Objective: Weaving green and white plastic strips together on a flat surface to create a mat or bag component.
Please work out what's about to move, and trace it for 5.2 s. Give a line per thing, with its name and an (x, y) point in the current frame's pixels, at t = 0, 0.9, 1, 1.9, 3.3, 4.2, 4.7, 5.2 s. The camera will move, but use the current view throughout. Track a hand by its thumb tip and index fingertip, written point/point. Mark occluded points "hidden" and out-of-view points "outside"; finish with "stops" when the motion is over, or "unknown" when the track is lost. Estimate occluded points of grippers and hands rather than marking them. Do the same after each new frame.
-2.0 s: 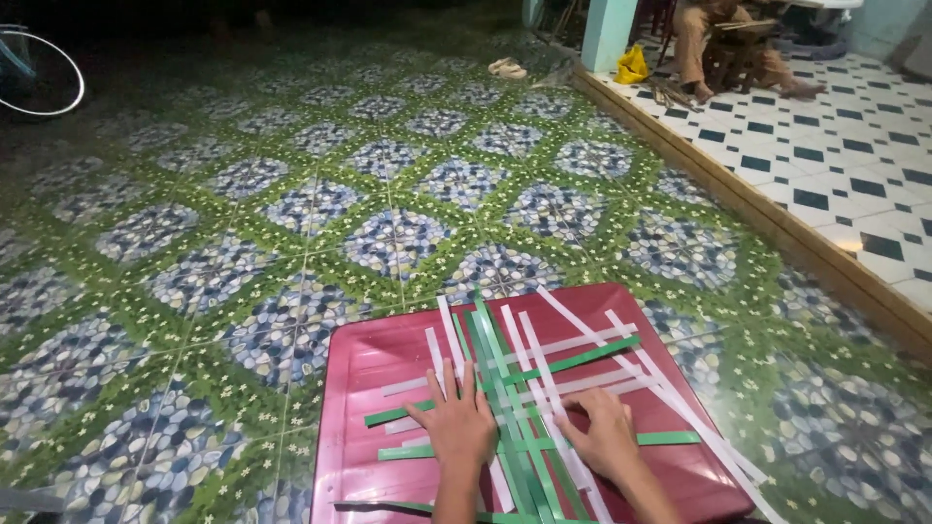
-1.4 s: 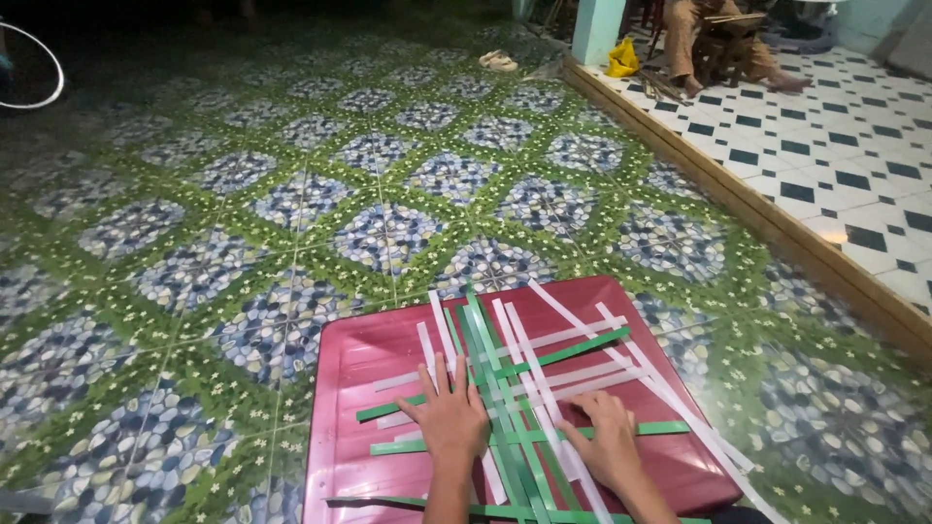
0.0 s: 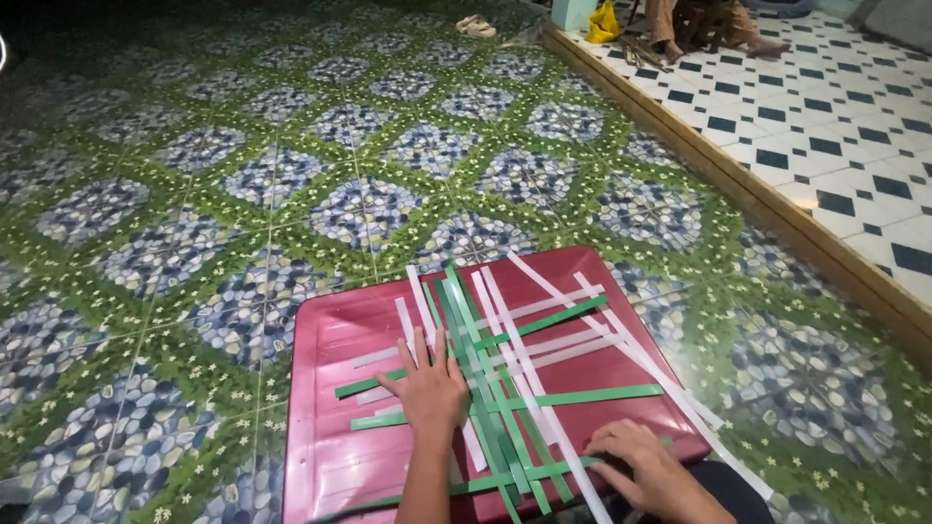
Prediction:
green plastic strip: (495, 480) (489, 475) (489, 476) (488, 451) (495, 475) (503, 497) (519, 500) (499, 481)
right hand: (592, 465)/(585, 457) (591, 467)/(586, 458) (590, 470)/(585, 461) (585, 437)/(583, 432) (604, 470)/(583, 449) (625, 509)/(616, 492) (635, 520)/(627, 503) (609, 496)/(602, 479)

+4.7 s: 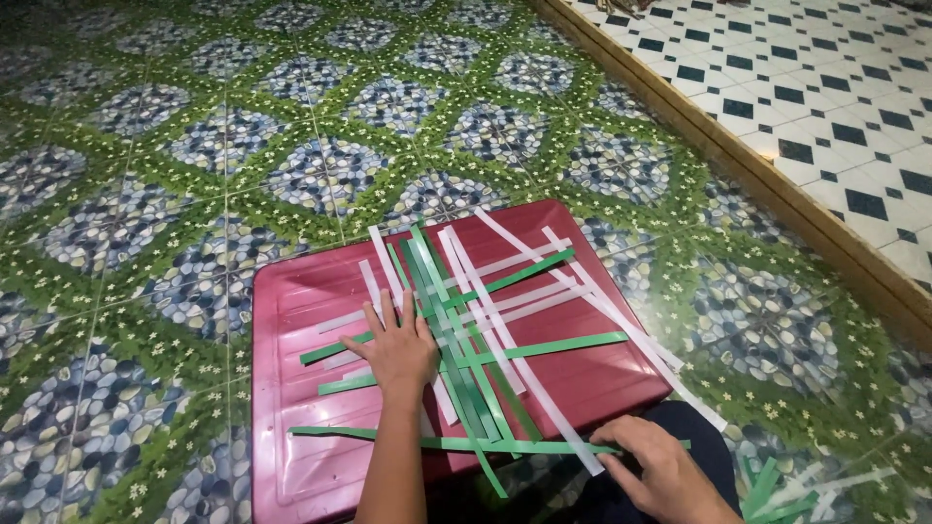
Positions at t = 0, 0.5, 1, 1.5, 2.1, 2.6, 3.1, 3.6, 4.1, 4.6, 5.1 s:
green plastic strip: (488, 445) (468, 429) (455, 405) (445, 393) (444, 401) (444, 402) (445, 400) (442, 417) (441, 419) (449, 422) (454, 422)
left hand: (419, 318)/(406, 288) (419, 319)/(406, 289) (418, 319)/(406, 289) (418, 320)/(407, 293) (416, 320)/(407, 293) (417, 318)/(406, 289) (401, 311)/(400, 291) (437, 335)/(438, 308) (412, 405)/(408, 414) (406, 412)/(411, 390) (408, 410)/(412, 388)
right hand: (598, 454)/(591, 441) (575, 435)/(568, 420) (557, 405)/(549, 388) (547, 385)/(544, 376) (554, 386)/(547, 376) (452, 431)/(441, 406) (439, 425)/(426, 398) (448, 432)/(428, 411) (443, 416)/(432, 413) (444, 407)/(440, 407) (440, 405)/(442, 402)

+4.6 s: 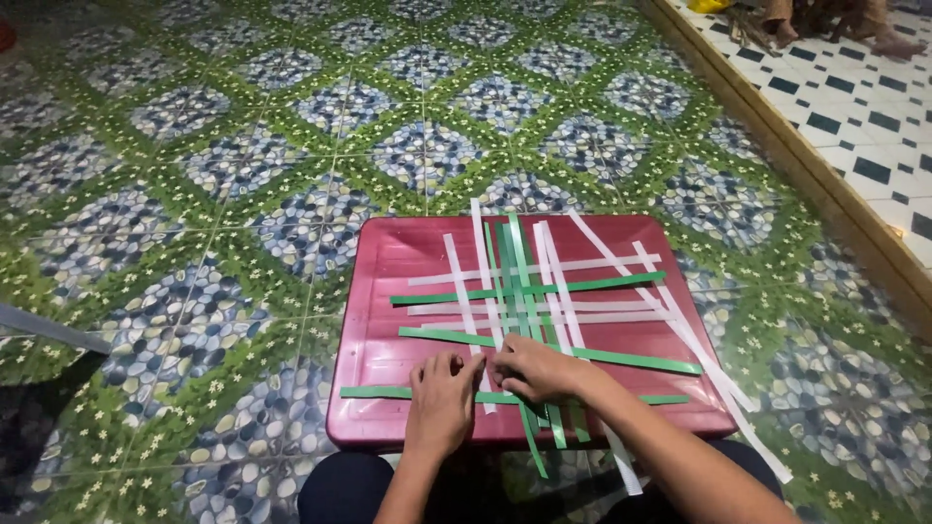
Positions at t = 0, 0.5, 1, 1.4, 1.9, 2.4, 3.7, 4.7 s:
left hand: (473, 378)/(480, 360) (473, 377)/(480, 359) (464, 353)/(458, 321) (473, 330)/(471, 304) (472, 333)/(471, 304) stops
right hand: (505, 385)/(502, 384) (502, 382)/(504, 380) (523, 386)/(512, 384) (535, 409)/(521, 385) (525, 416)/(524, 399) (524, 410)/(532, 407) (526, 404)/(529, 399) (506, 391)/(497, 380)

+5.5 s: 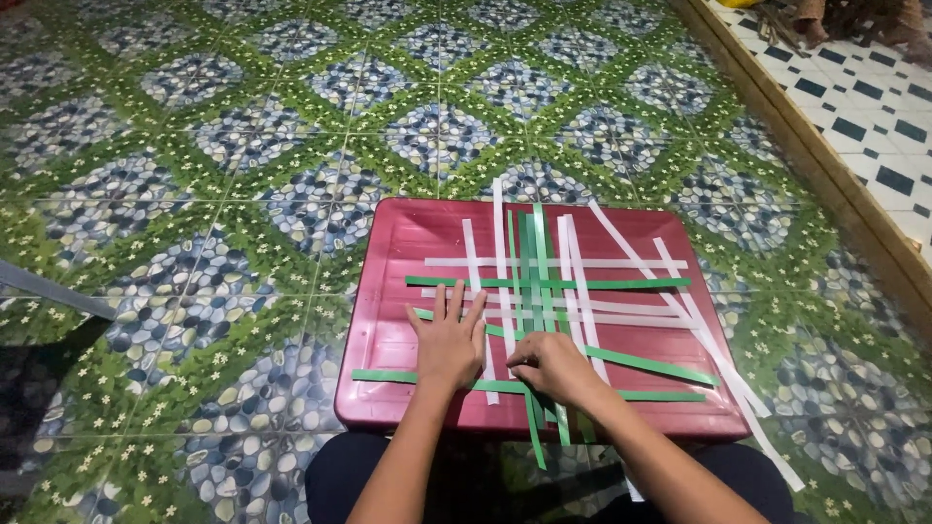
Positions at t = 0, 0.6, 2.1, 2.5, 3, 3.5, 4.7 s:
green plastic strip: (521, 387) (523, 389) (532, 360) stops
right hand: (515, 373)/(507, 366) (497, 412)/(509, 382) (584, 383)/(577, 347) (590, 378)/(577, 350) (551, 375)/(549, 330) (552, 365)/(551, 332) (592, 392)/(596, 365)

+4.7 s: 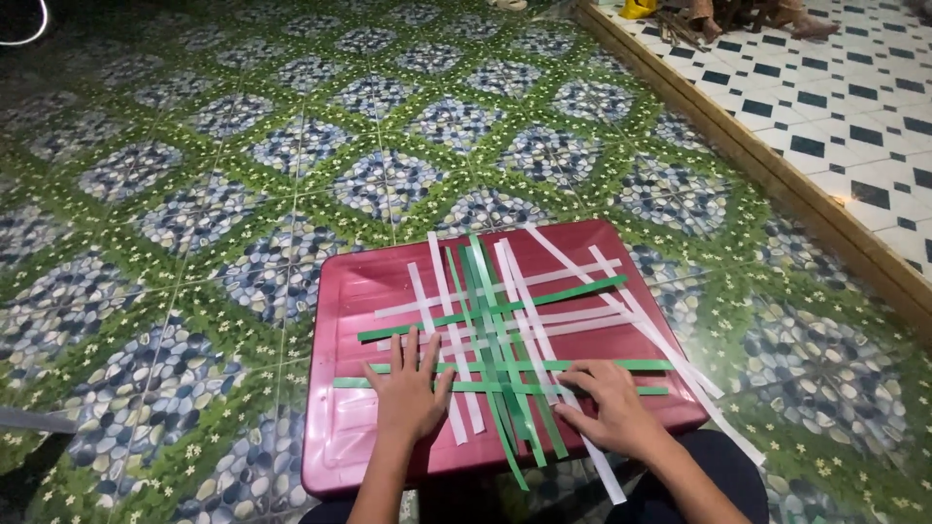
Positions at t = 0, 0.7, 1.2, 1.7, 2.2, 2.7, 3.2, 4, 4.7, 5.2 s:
long white plastic strip: (549, 357) (556, 358) (574, 348) (586, 336) (596, 337) (586, 341) (584, 345) (587, 332) stops
right hand: (557, 408)/(557, 380) (577, 415)/(575, 381) (619, 397)/(609, 371) (662, 395)/(648, 367) (678, 390)/(670, 364) (658, 399)/(662, 369) (651, 404)/(662, 370) (677, 396)/(667, 370) (657, 392)/(655, 378) (661, 406)/(658, 375)

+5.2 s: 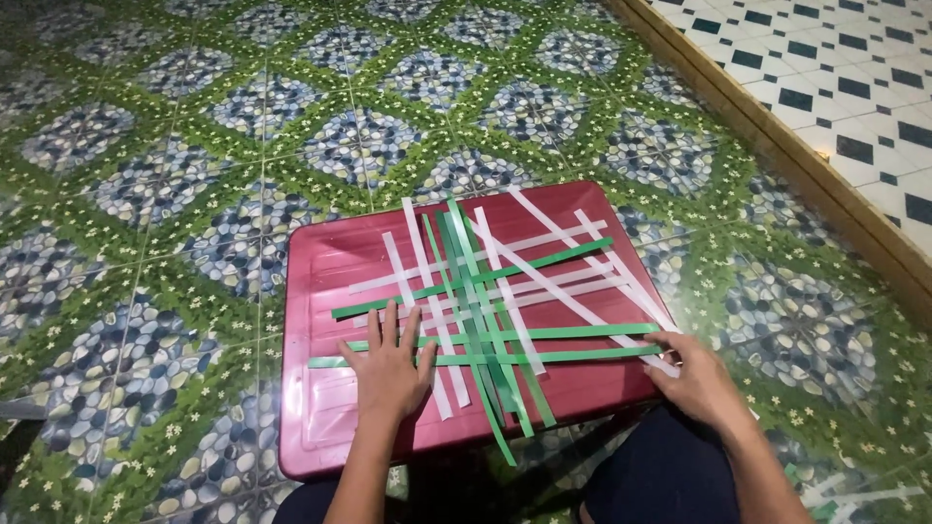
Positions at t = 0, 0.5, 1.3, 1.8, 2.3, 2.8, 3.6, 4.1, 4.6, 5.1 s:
long white plastic strip: (569, 301) (560, 303) (525, 304) (524, 304) (522, 304) (523, 304) (558, 304) (570, 300) (570, 295) (569, 289)
right hand: (648, 371)/(645, 339) (628, 380)/(633, 370) (558, 392)/(562, 382) (558, 391)/(562, 378) (552, 394)/(556, 380) (553, 393)/(560, 372) (624, 369)/(633, 345) (646, 359)/(645, 338) (649, 346)/(651, 336) (647, 350)/(657, 343)

